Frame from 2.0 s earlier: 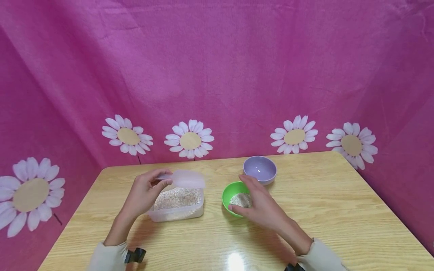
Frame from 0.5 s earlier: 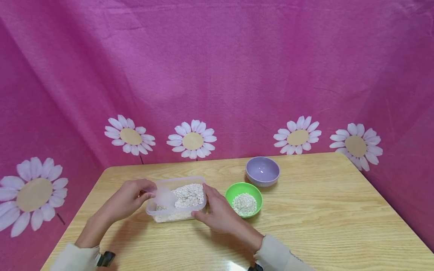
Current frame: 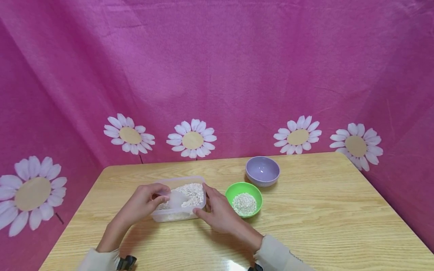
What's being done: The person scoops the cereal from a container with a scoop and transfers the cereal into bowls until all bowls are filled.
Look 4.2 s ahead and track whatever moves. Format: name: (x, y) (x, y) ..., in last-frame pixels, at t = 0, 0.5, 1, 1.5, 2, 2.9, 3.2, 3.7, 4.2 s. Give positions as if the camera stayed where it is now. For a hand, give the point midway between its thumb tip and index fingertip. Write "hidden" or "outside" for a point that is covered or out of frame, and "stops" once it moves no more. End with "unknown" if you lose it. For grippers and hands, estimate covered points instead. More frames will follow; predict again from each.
translucent plastic scoop: (174, 199) (177, 199) (171, 194) (162, 185) (167, 180) (210, 182) (218, 185) (228, 188) (226, 180)
left hand: (176, 194) (177, 195) (169, 190) (157, 183) (162, 178) (205, 179) (215, 181) (224, 182) (223, 175)
right hand: (203, 193) (202, 192) (204, 188) (213, 183) (218, 184) (253, 189) (251, 194) stops

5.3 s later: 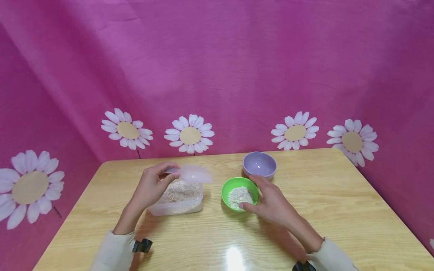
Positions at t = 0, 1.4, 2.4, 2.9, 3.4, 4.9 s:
translucent plastic scoop: (189, 173) (156, 184) (174, 192) (174, 193) (176, 193) (163, 176)
left hand: (184, 171) (156, 181) (174, 189) (174, 189) (175, 190) (158, 173)
right hand: (245, 188) (199, 187) (200, 188) (199, 188) (199, 188) (244, 181)

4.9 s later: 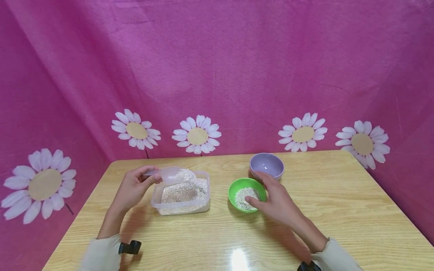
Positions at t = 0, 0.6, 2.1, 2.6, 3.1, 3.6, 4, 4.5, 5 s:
translucent plastic scoop: (171, 175) (208, 176) (224, 175) (196, 174) (165, 178) (161, 180) (167, 187) (179, 192) (183, 192)
left hand: (166, 172) (203, 173) (220, 171) (192, 171) (163, 175) (160, 177) (166, 182) (178, 188) (183, 191)
right hand: (251, 182) (256, 189) (255, 192) (252, 185) (229, 184) (210, 185) (205, 187) stops

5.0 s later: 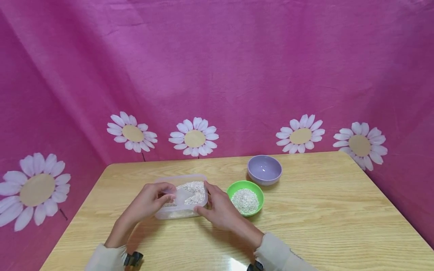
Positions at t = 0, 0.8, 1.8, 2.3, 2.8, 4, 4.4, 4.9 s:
translucent plastic scoop: (180, 196) (172, 192) (175, 179) (204, 183) (219, 187) (219, 179) (193, 179) (168, 182)
left hand: (180, 194) (170, 188) (169, 175) (198, 179) (216, 182) (215, 176) (188, 177) (163, 179)
right hand: (203, 191) (211, 185) (252, 186) (255, 192) (256, 194) (255, 195) (253, 190) (239, 187)

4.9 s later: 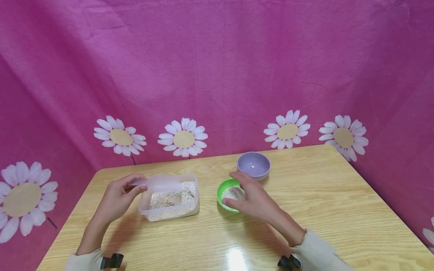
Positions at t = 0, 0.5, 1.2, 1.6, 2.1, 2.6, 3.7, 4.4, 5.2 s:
translucent plastic scoop: (158, 184) (146, 188) (160, 197) (168, 199) (174, 197) (170, 195) (157, 183) (193, 180) (217, 185)
left hand: (153, 181) (144, 183) (159, 192) (167, 194) (174, 194) (168, 192) (151, 181) (187, 177) (214, 179)
right hand: (228, 184) (203, 190) (194, 190) (195, 189) (195, 190) (196, 189) (216, 182) (235, 182) (242, 190)

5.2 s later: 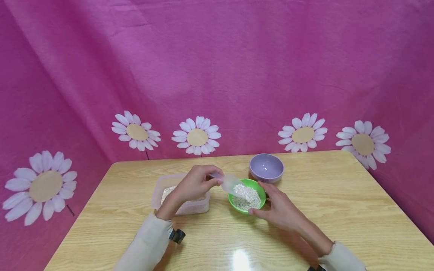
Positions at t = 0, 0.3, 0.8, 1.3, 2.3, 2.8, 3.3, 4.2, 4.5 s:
translucent plastic scoop: (229, 184) (230, 185) (226, 178) (219, 176) (174, 178) (159, 182) (164, 182) (184, 186) (186, 188)
left hand: (226, 178) (227, 179) (223, 173) (214, 173) (170, 176) (156, 178) (160, 178) (182, 180) (186, 182)
right hand: (254, 192) (255, 193) (255, 193) (255, 192) (236, 183) (219, 184) (208, 187) (205, 187) (204, 188)

